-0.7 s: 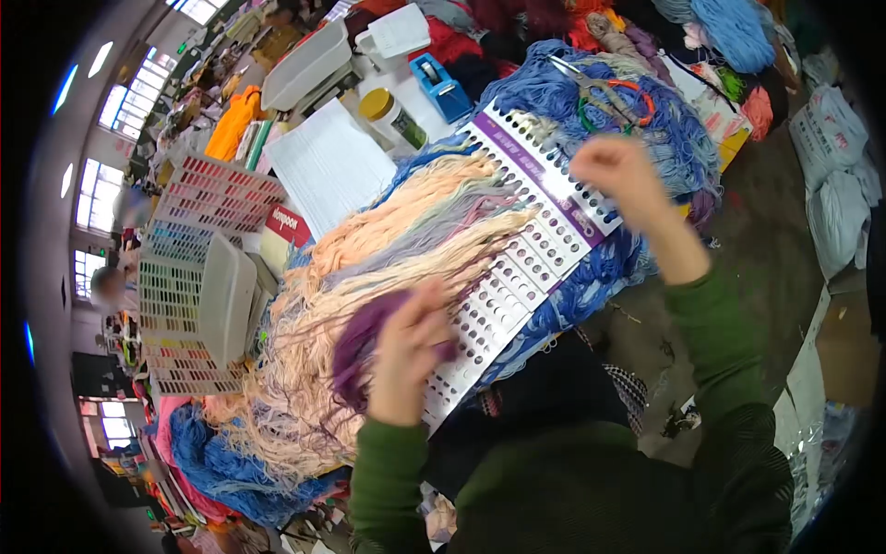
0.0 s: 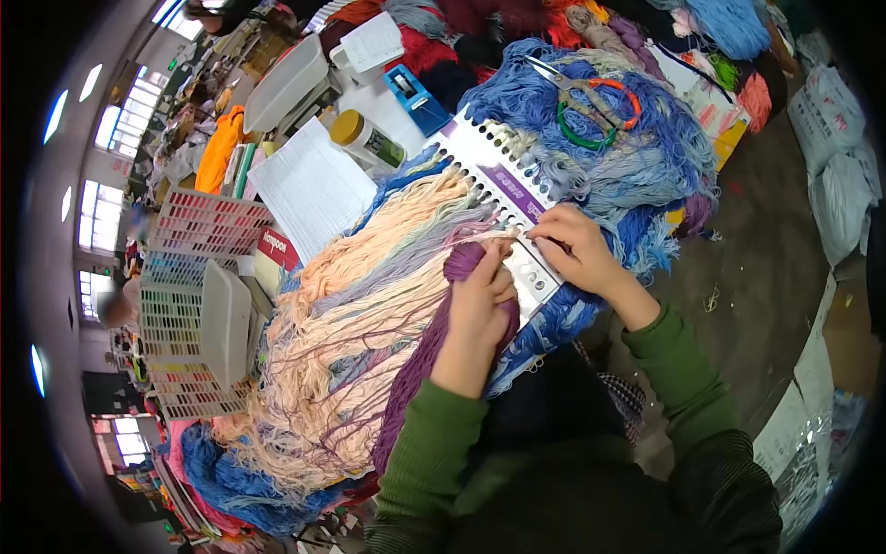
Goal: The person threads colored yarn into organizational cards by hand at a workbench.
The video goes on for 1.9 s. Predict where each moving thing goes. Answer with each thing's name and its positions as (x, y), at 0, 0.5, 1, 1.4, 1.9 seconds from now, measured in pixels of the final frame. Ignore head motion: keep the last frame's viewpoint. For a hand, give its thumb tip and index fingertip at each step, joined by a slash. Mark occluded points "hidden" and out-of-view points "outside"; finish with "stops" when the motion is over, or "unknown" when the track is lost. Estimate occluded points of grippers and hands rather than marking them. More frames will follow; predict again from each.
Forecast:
purple yarn skein: (432, 339) (371, 388) (383, 523) outside outside
left hand: (490, 245)/(502, 241) (276, 363)/(269, 356) outside outside (391, 553)/(394, 545)
right hand: (545, 241)/(536, 232) (551, 248)/(535, 218) outside (421, 553)/(411, 552) (432, 553)/(414, 551)

